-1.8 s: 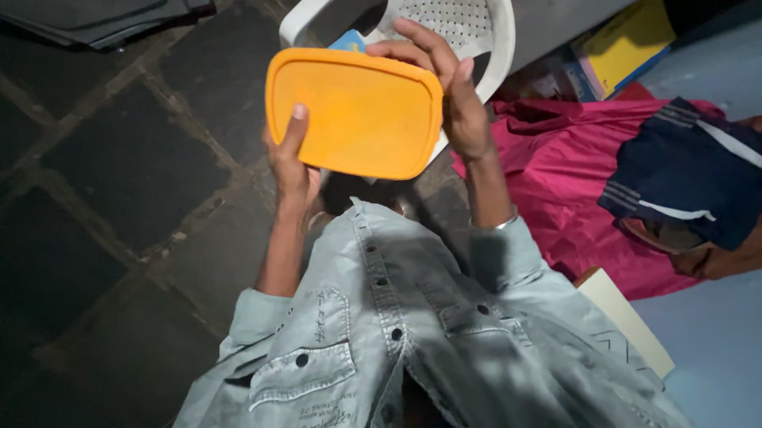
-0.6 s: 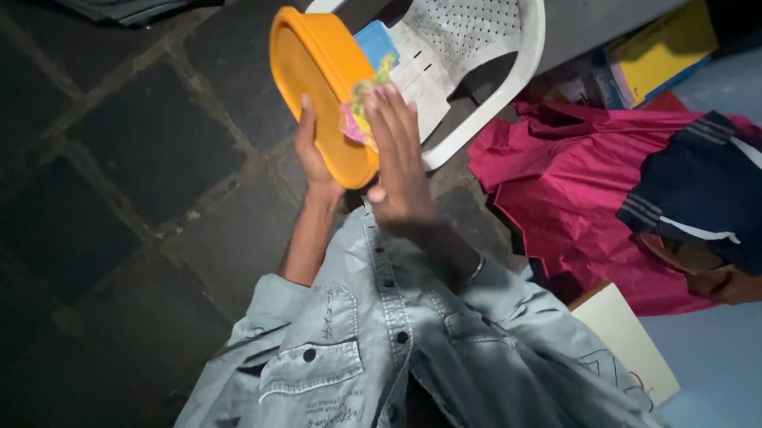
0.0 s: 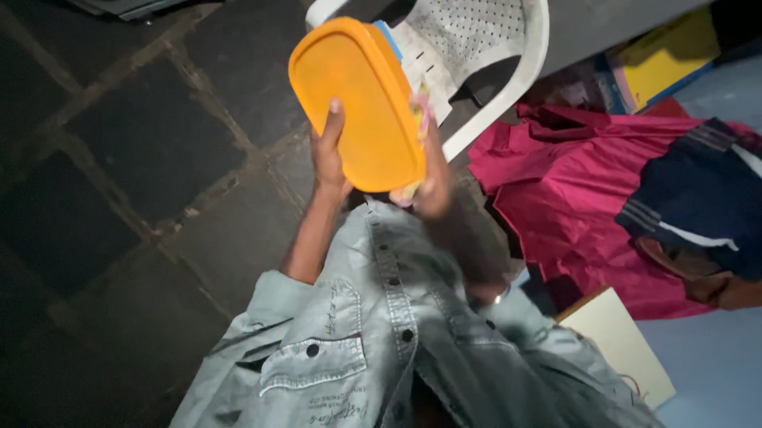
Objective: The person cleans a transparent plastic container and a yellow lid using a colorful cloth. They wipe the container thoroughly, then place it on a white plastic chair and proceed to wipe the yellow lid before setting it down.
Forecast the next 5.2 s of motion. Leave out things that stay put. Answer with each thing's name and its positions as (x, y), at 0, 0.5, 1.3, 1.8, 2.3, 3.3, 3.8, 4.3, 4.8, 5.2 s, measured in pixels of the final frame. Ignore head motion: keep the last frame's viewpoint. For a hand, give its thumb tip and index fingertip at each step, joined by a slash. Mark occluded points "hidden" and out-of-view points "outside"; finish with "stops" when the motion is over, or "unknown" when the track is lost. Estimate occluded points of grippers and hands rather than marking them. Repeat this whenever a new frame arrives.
orange lidded plastic container: (357, 106) (395, 119) (376, 108) (380, 99) (377, 112) (370, 141) (379, 87) (345, 112) (357, 122) (357, 125)
colorful floral cloth: (420, 125) (442, 25) (388, 124) (406, 100) (390, 47) (399, 82) (468, 100) (397, 133) (387, 111) (386, 138)
left hand: (334, 102)/(344, 81) (352, 104)/(353, 61) (322, 102)/(328, 65) (322, 101)/(326, 63) (351, 105)/(335, 74) (363, 116)/(354, 75) (335, 117)/(347, 94) (323, 108)/(357, 84) (331, 113)/(320, 80) (309, 114)/(337, 97)
right hand: (428, 169)/(421, 107) (423, 100)/(429, 47) (410, 143)/(409, 118) (357, 149)/(346, 101) (409, 95)/(419, 43) (386, 137)/(387, 89) (407, 112)/(458, 82) (390, 154)/(385, 93) (386, 127)/(386, 75) (403, 156)/(388, 121)

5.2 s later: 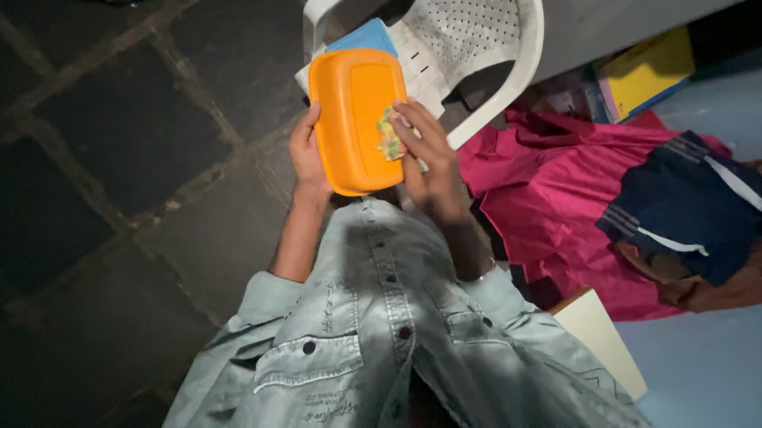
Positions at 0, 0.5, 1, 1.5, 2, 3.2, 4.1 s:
orange lidded plastic container: (360, 121) (365, 123) (349, 109) (321, 94) (335, 102) (306, 53) (558, 309)
colorful floral cloth: (391, 134) (369, 41) (346, 126) (363, 115) (369, 120) (323, 66) (476, 354)
left hand: (312, 107)/(341, 92) (326, 103)/(351, 83) (291, 94)/(327, 74) (265, 100)/(295, 72) (272, 99)/(300, 75) (253, 79)/(268, 64) (533, 309)/(544, 304)
right hand: (407, 153)/(394, 118) (383, 99)/(355, 66) (366, 180)/(340, 147) (346, 180)/(357, 112) (345, 182)/(360, 117) (324, 128)/(308, 76) (491, 346)/(489, 340)

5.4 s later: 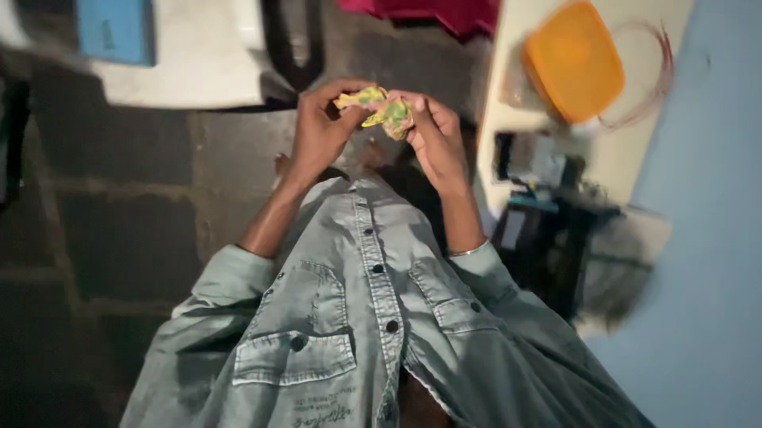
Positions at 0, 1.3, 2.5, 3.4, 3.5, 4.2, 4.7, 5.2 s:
colorful floral cloth: (379, 109) (62, 150) outside (8, 46) outside outside outside outside
left hand: (370, 105)/(371, 86) outside/(11, 167) outside outside outside outside/(4, 28) outside outside
right hand: (411, 105)/(395, 94) (99, 119)/(97, 108) outside outside outside outside outside outside

